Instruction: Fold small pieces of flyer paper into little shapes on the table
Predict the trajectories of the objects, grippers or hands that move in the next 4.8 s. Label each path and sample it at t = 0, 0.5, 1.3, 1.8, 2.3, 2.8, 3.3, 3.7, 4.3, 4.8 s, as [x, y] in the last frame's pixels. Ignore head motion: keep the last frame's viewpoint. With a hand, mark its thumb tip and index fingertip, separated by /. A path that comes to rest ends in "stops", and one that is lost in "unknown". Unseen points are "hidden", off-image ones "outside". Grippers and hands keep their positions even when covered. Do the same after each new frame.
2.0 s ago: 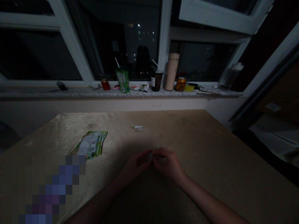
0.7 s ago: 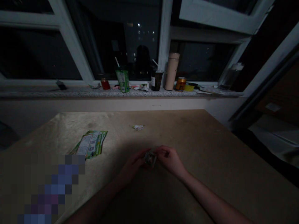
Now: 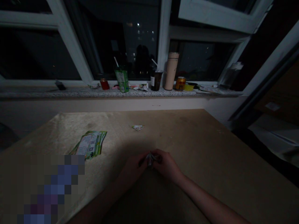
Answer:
left hand: [149, 159]/[154, 154] [150, 159]/[153, 158] [148, 156]/[152, 154] [147, 155]/[148, 154] [147, 156]/[150, 157] [149, 159]/[151, 161] [150, 162]/[149, 157] [150, 161]/[148, 151] stops
right hand: [155, 163]/[148, 156] [153, 161]/[151, 160] [151, 157]/[148, 157] [153, 155]/[152, 154] [152, 158]/[152, 160] [152, 156]/[155, 160] [152, 156]/[154, 159] [151, 157]/[152, 151] [152, 157]/[150, 157] [152, 158]/[148, 156]

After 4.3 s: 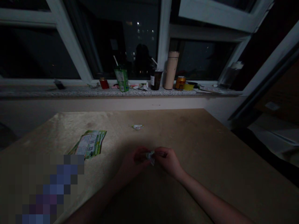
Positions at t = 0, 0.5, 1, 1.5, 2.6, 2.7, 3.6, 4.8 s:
small folded flyer paper: [150, 157] [148, 157] [150, 155] [152, 164] [150, 161] [149, 163] [145, 165] [143, 167]
left hand: [150, 162]/[149, 152] [146, 156]/[148, 151] [149, 158]/[146, 154] [150, 162]/[153, 157] [148, 162]/[149, 158] [147, 161]/[149, 159] [146, 161]/[150, 164] [146, 162]/[145, 163]
right hand: [152, 157]/[149, 157] [151, 157]/[147, 155] [149, 161]/[149, 153] [150, 157]/[149, 160] [153, 155]/[152, 155] [153, 157]/[150, 156] [146, 175]/[145, 168] [144, 178]/[146, 176]

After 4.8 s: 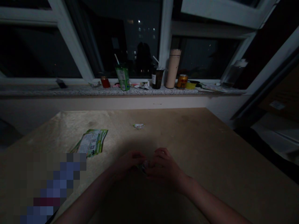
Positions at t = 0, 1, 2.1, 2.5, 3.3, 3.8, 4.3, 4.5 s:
small folded flyer paper: [144, 166] [151, 154] [151, 154] [152, 160] [151, 155] [150, 156] [149, 153] [150, 152]
left hand: [147, 161]/[146, 162] [148, 153]/[146, 150] [150, 155]/[153, 155] [152, 159]/[153, 161] [151, 155]/[152, 158] [150, 155]/[153, 149] stops
right hand: [146, 177]/[147, 175] [150, 160]/[152, 154] [153, 154]/[153, 156] [154, 152]/[156, 159] [153, 153]/[154, 157] [154, 152]/[153, 150] [153, 158]/[150, 150] [154, 157]/[149, 151]

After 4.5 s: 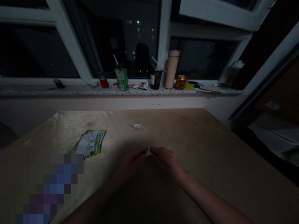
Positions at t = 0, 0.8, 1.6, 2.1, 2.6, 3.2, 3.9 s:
small folded flyer paper: [149, 152] [145, 152] [147, 155] [149, 155] [149, 164] [147, 162] [146, 159]
left hand: [147, 154]/[152, 151] [150, 156]/[151, 162] [150, 160]/[150, 163] [149, 158]/[151, 160] [148, 155]/[149, 160] [143, 155]/[147, 156] [141, 156]/[144, 162]
right hand: [153, 157]/[148, 151] [153, 155]/[148, 150] [149, 154]/[152, 160] [150, 157]/[150, 167] [148, 157]/[147, 157] [151, 157]/[150, 159] [148, 166]/[148, 163]

